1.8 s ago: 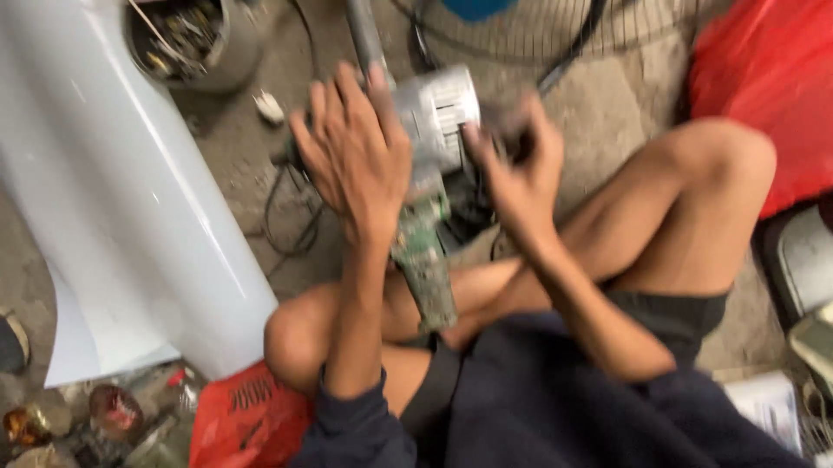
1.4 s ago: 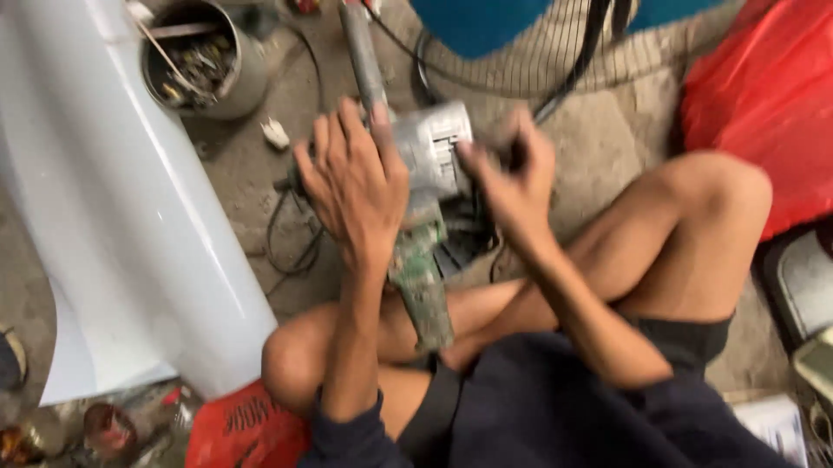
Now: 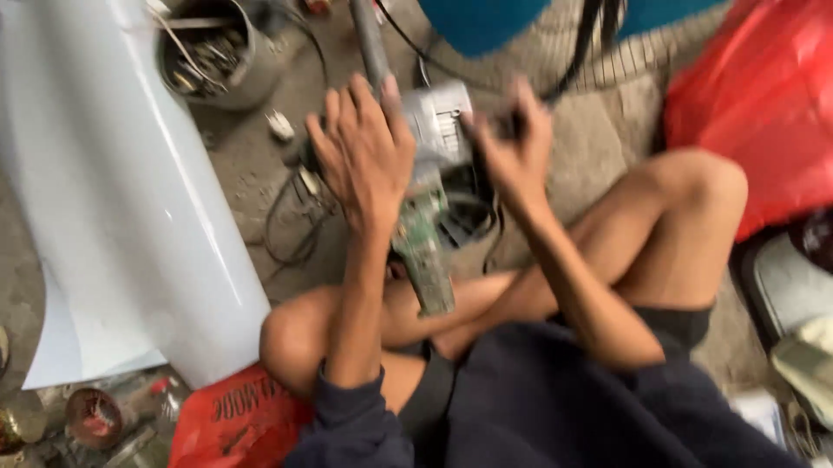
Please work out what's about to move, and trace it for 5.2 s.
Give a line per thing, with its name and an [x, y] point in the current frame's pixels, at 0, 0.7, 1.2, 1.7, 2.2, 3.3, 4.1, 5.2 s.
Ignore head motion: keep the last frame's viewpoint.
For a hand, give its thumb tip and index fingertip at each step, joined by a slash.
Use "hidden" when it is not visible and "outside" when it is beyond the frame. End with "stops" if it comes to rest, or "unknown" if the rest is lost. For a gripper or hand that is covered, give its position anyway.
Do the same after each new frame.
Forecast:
green and silver electric drill: [410, 172] [409, 182] [390, 164] [412, 162] [409, 172] [411, 182] [417, 177] [417, 174]
small dark piece of sandpaper: [495, 127] [531, 136] [539, 136] [542, 137] [510, 170] [519, 196] [501, 150] [478, 129]
left hand: [388, 84]/[372, 95] [390, 92]/[367, 94] [507, 160]/[492, 86] [431, 108]/[409, 74] [435, 100]/[367, 94] [429, 98]/[374, 113] [406, 85]/[373, 114] [405, 84]/[375, 115]
right hand: [469, 116]/[498, 121] [519, 135]/[519, 122] [525, 138]/[528, 132] [526, 140]/[531, 130] [526, 181]/[529, 174] [527, 217]/[543, 213] [484, 154]/[494, 143] [463, 134]/[491, 92]

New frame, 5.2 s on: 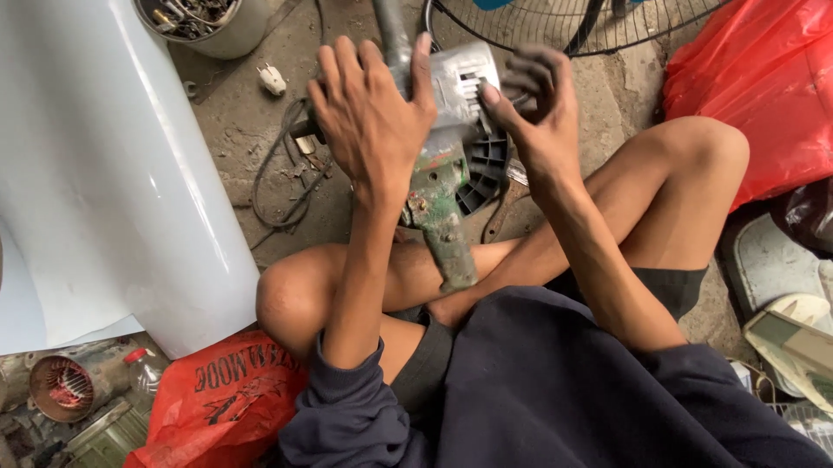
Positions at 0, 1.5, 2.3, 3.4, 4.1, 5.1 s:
green and silver electric drill: [427, 146] [425, 133] [430, 134] [429, 134] [429, 140] [425, 128]
small dark piece of sandpaper: [500, 96] [500, 80] [490, 48] [471, 16] [478, 30] [491, 71]
left hand: [424, 39]/[384, 75] [418, 32]/[360, 64] [417, 38]/[356, 69] [409, 37]/[360, 70] [406, 46]/[365, 75] [395, 32]/[360, 67]
right hand: [484, 101]/[517, 55] [486, 81]/[494, 64] [473, 47]/[483, 31] [454, 14]/outside [459, 38]/[471, 10] [470, 80]/[483, 45]

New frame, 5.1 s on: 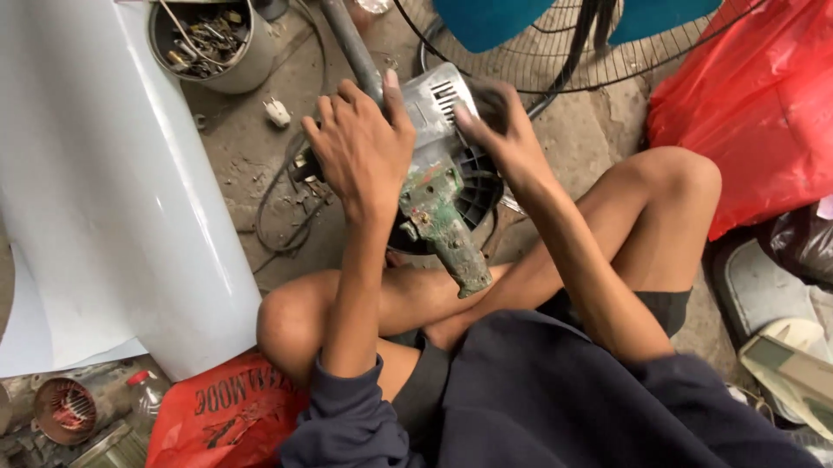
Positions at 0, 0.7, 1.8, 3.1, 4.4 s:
small dark piece of sandpaper: [476, 109] [464, 87] [449, 75] [465, 100] [475, 90]
left hand: [391, 76]/[361, 105] [391, 76]/[352, 107] [389, 77]/[355, 98] [400, 80]/[370, 105] [399, 66]/[369, 90]
right hand: [458, 117]/[469, 86] [449, 97]/[469, 63] [429, 88]/[454, 41] [447, 110]/[469, 81] [459, 96]/[458, 91]

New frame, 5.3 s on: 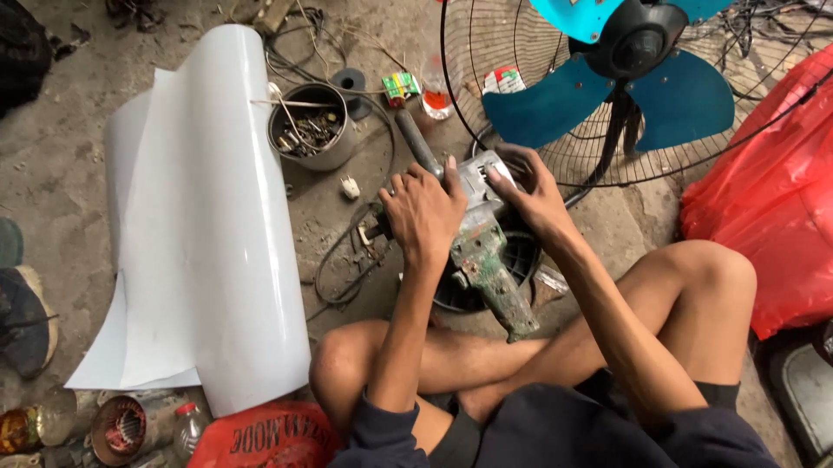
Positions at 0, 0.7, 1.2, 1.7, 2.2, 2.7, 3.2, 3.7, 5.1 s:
small dark piece of sandpaper: [501, 172] [508, 176] [517, 181] [513, 171] [509, 179] [509, 177] [514, 172] [518, 186] [502, 174]
left hand: [450, 164]/[423, 180] [450, 166]/[421, 183] [451, 164]/[423, 179] [451, 164]/[422, 181] [469, 166]/[422, 181] [478, 165]/[422, 180] [464, 165]/[427, 178] [461, 169]/[422, 181] [453, 171]/[417, 187]
right hand: [486, 178]/[498, 150] [496, 176]/[504, 162] [503, 185]/[509, 174] [497, 173]/[506, 165] [497, 178]/[505, 169] [499, 176]/[501, 167] [499, 172]/[505, 165] [504, 186]/[510, 177] [493, 176]/[496, 160]

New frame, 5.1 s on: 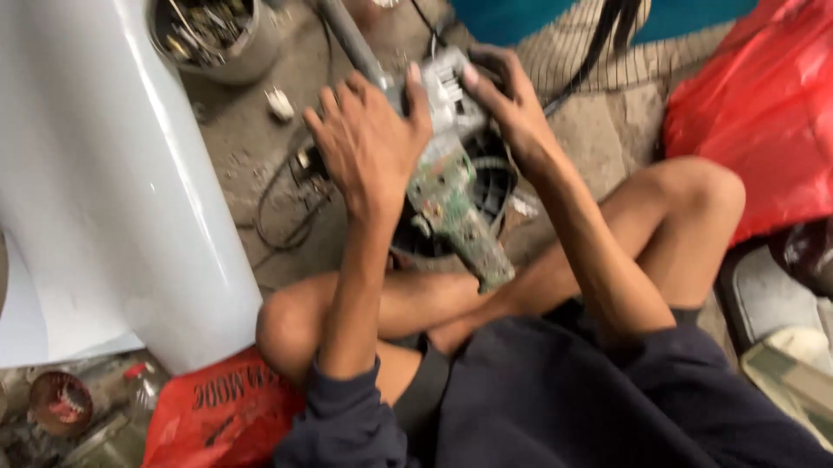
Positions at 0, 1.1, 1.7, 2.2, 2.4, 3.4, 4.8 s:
green and silver electric drill: [429, 149] [432, 148] [433, 146] [432, 147] [433, 150] [426, 154] [418, 163]
small dark piece of sandpaper: [479, 75] [485, 85] [487, 68] [494, 86] [482, 61] [477, 95] [486, 127]
left hand: [413, 74]/[367, 96] [420, 68]/[363, 89] [420, 63]/[364, 91] [418, 66]/[361, 89] [420, 68]/[363, 92] [424, 69]/[371, 95] [435, 74]/[373, 92]
right hand: [467, 81]/[472, 54] [475, 91]/[466, 68] [473, 76]/[466, 53] [481, 94]/[476, 72] [467, 63]/[472, 43] [465, 100]/[467, 66] [470, 136]/[449, 70]

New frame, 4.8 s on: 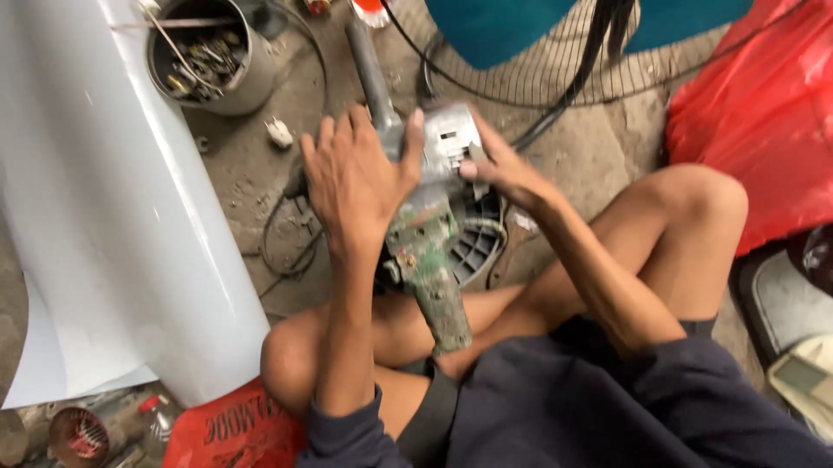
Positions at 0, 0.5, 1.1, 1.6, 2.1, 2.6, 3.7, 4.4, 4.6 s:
green and silver electric drill: [411, 198] [413, 210] [414, 211] [413, 193] [408, 207] [412, 218] [417, 215] [418, 206] [417, 203]
small dark piece of sandpaper: [476, 159] [449, 115] [445, 103] [485, 163] [525, 168] [556, 138] [504, 162] [488, 158] [492, 168]
left hand: [420, 116]/[366, 132] [420, 131]/[365, 139] [421, 131]/[370, 144] [413, 121]/[361, 141] [425, 134]/[367, 143] [432, 141]/[378, 142] [398, 124]/[376, 150] [434, 125]/[381, 140] [427, 118]/[371, 132]
right hand: [459, 171]/[438, 105] [445, 125]/[425, 70] [443, 114]/[428, 62] [457, 183]/[474, 100] [529, 153]/[541, 175] [566, 151]/[560, 156] [489, 172]/[495, 160] [472, 162]/[494, 158] [472, 176]/[493, 172]

